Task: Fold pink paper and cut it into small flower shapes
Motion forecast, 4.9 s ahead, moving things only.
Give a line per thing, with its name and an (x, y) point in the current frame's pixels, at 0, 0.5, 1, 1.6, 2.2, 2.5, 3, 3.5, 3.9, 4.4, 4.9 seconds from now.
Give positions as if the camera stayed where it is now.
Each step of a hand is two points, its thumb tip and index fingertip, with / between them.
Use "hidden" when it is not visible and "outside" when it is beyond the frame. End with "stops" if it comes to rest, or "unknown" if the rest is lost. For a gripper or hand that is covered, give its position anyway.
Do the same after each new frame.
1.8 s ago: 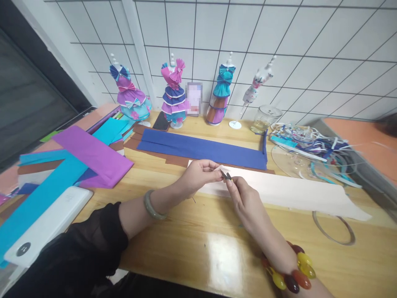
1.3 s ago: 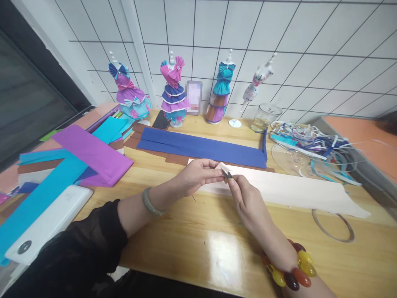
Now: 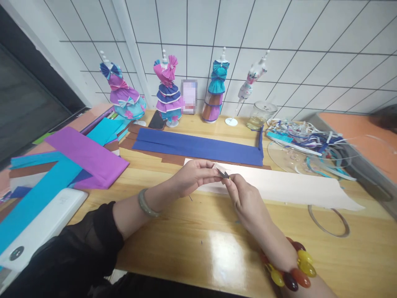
small folded pale pink paper piece: (218, 168) (218, 168) (218, 169) (218, 168) (220, 168) (223, 167) (226, 167) stops
small dark thread snips: (224, 175) (224, 175) (224, 175) (225, 174) (227, 172) (230, 170) (235, 169) (232, 170) stops
left hand: (220, 171)/(223, 173) (222, 173)/(223, 174) (223, 172)/(223, 174) (222, 172)/(226, 173) (223, 170)/(226, 172) (227, 170)/(229, 170) (231, 169)/(231, 170) (231, 169)/(233, 170) stops
right hand: (226, 179)/(225, 185) (227, 180)/(225, 185) (227, 180)/(225, 184) (226, 179)/(227, 185) (230, 178)/(228, 185) (233, 176)/(231, 185) (238, 173)/(232, 185) (235, 176)/(232, 182) stops

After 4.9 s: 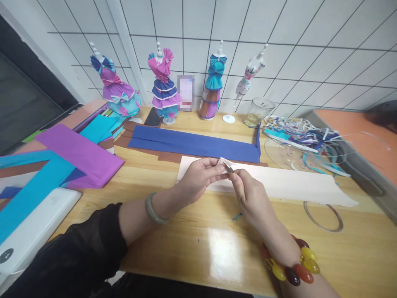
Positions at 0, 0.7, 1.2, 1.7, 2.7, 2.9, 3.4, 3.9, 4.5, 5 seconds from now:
small folded pale pink paper piece: (224, 163) (224, 165) (223, 166) (223, 166) (224, 168) (224, 169) stops
right hand: (231, 174)/(229, 179) (233, 174)/(229, 180) (233, 173)/(231, 183) (231, 173)/(230, 181) (233, 174)/(231, 183) (233, 173)/(231, 183) (235, 172)/(231, 184) (235, 172)/(229, 182) (234, 173)/(230, 184) (235, 173)/(233, 187)

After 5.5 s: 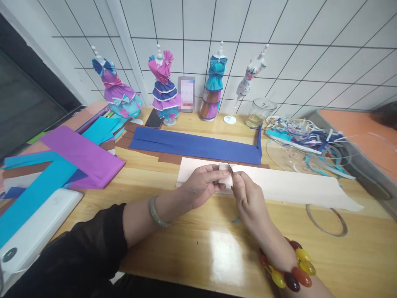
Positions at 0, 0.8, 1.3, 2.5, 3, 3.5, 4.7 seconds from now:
left hand: (230, 172)/(232, 172) (231, 172)/(232, 171) (229, 170)/(225, 176) (230, 171)/(231, 175) (229, 171)/(230, 175) stops

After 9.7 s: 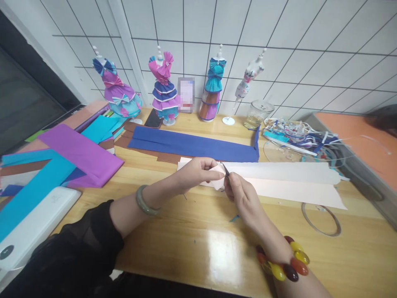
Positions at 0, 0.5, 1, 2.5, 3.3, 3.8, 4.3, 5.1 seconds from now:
small folded pale pink paper piece: (217, 176) (216, 178) (215, 178) (215, 178) (218, 171) stops
left hand: (225, 176)/(223, 177) (224, 177)/(223, 177) (224, 178)/(221, 178) (223, 179)/(222, 179) (222, 169)/(218, 165) (226, 173)/(226, 174) (222, 175)/(222, 175) (222, 171)/(222, 174)

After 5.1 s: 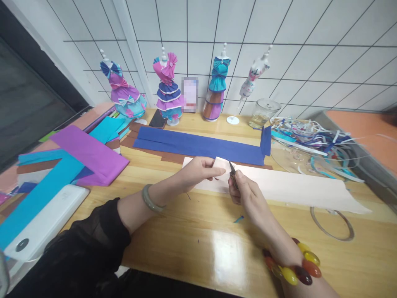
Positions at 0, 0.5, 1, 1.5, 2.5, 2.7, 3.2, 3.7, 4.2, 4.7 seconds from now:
left hand: (226, 171)/(226, 174) (229, 172)/(225, 176) (225, 173)/(223, 176) (223, 173)/(217, 178) (222, 175)/(221, 178) (221, 175)/(220, 178) (221, 175)/(216, 178) (229, 169)/(226, 174) (228, 171)/(225, 176) (227, 171)/(222, 177)
right hand: (237, 171)/(231, 187) (237, 173)/(231, 189) (235, 174)/(232, 191) (234, 174)/(232, 192) (233, 176)/(232, 193) (233, 177)/(234, 195) (232, 178)/(233, 195) (239, 171)/(233, 186) (236, 172)/(231, 188) (235, 174)/(233, 191)

